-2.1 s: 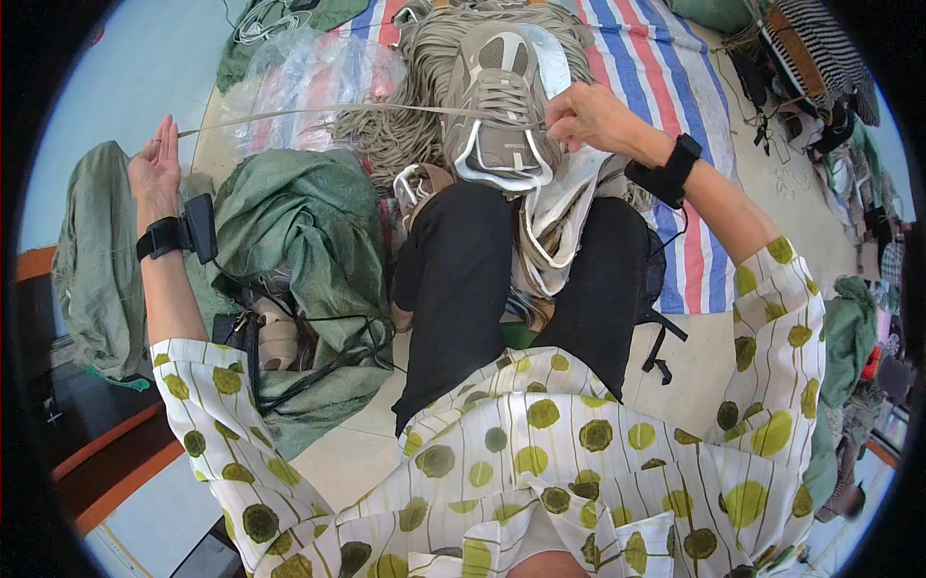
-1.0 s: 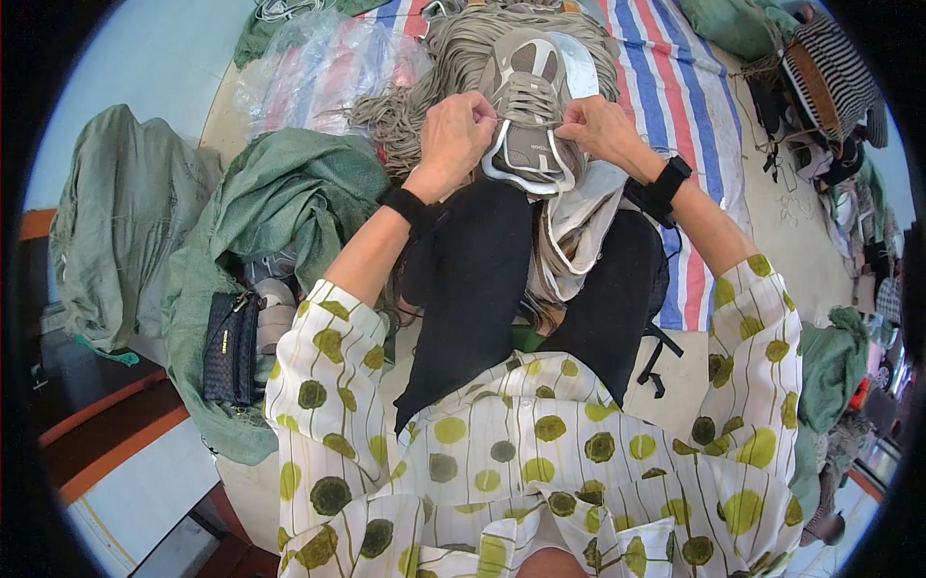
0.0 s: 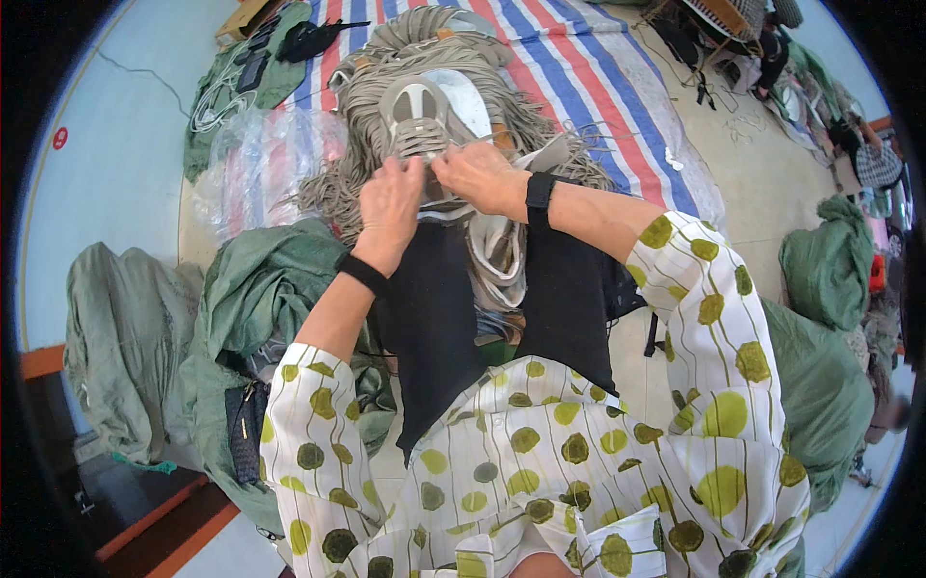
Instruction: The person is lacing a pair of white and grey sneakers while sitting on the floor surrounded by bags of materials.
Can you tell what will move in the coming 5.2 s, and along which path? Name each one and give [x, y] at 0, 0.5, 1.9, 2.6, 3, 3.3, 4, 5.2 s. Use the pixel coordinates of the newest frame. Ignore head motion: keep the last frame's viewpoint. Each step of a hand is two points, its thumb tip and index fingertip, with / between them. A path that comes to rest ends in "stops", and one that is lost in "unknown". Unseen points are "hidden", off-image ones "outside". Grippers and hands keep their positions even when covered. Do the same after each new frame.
left hand: [402, 186]/[407, 169] [414, 177]/[414, 169] [410, 167]/[411, 160] [408, 163]/[407, 150] [448, 180]/[448, 174] [479, 188]/[479, 190] [480, 229]/[482, 237] [218, 203]/[223, 179]
right hand: [453, 178]/[445, 165] [459, 180]/[458, 173] [424, 217]/[431, 231] [446, 160]/[445, 150] [461, 149]/[454, 141] [479, 131]/[473, 124] [468, 139]/[466, 144] [585, 68]/[574, 66]

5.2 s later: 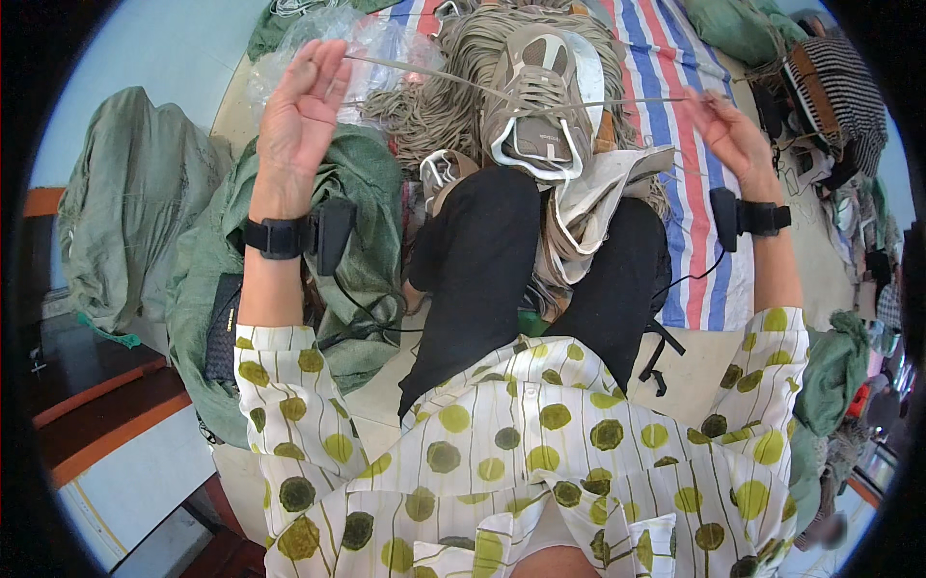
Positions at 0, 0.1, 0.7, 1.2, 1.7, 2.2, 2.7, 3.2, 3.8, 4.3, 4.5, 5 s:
left hand: [307, 64]/[319, 44] [292, 59]/[300, 45] [503, 146]/[501, 147] [479, 128]/[475, 126] [503, 120]/[505, 113] [493, 120]/[487, 106] [500, 128]/[505, 121] [485, 278]/[486, 270] [514, 120]/[502, 113] [497, 137]/[495, 125] [502, 142]/[507, 123] [498, 148]/[472, 98]
right hand: [704, 99]/[695, 93] [717, 94]/[708, 87] [584, 134]/[582, 130] [562, 133]/[565, 131] [555, 134]/[571, 132] [568, 136]/[564, 120] [553, 168]/[544, 159] [551, 303]/[546, 292] [506, 153]/[499, 166] [560, 149]/[560, 151] [558, 137]/[556, 123] [585, 178]/[590, 154]

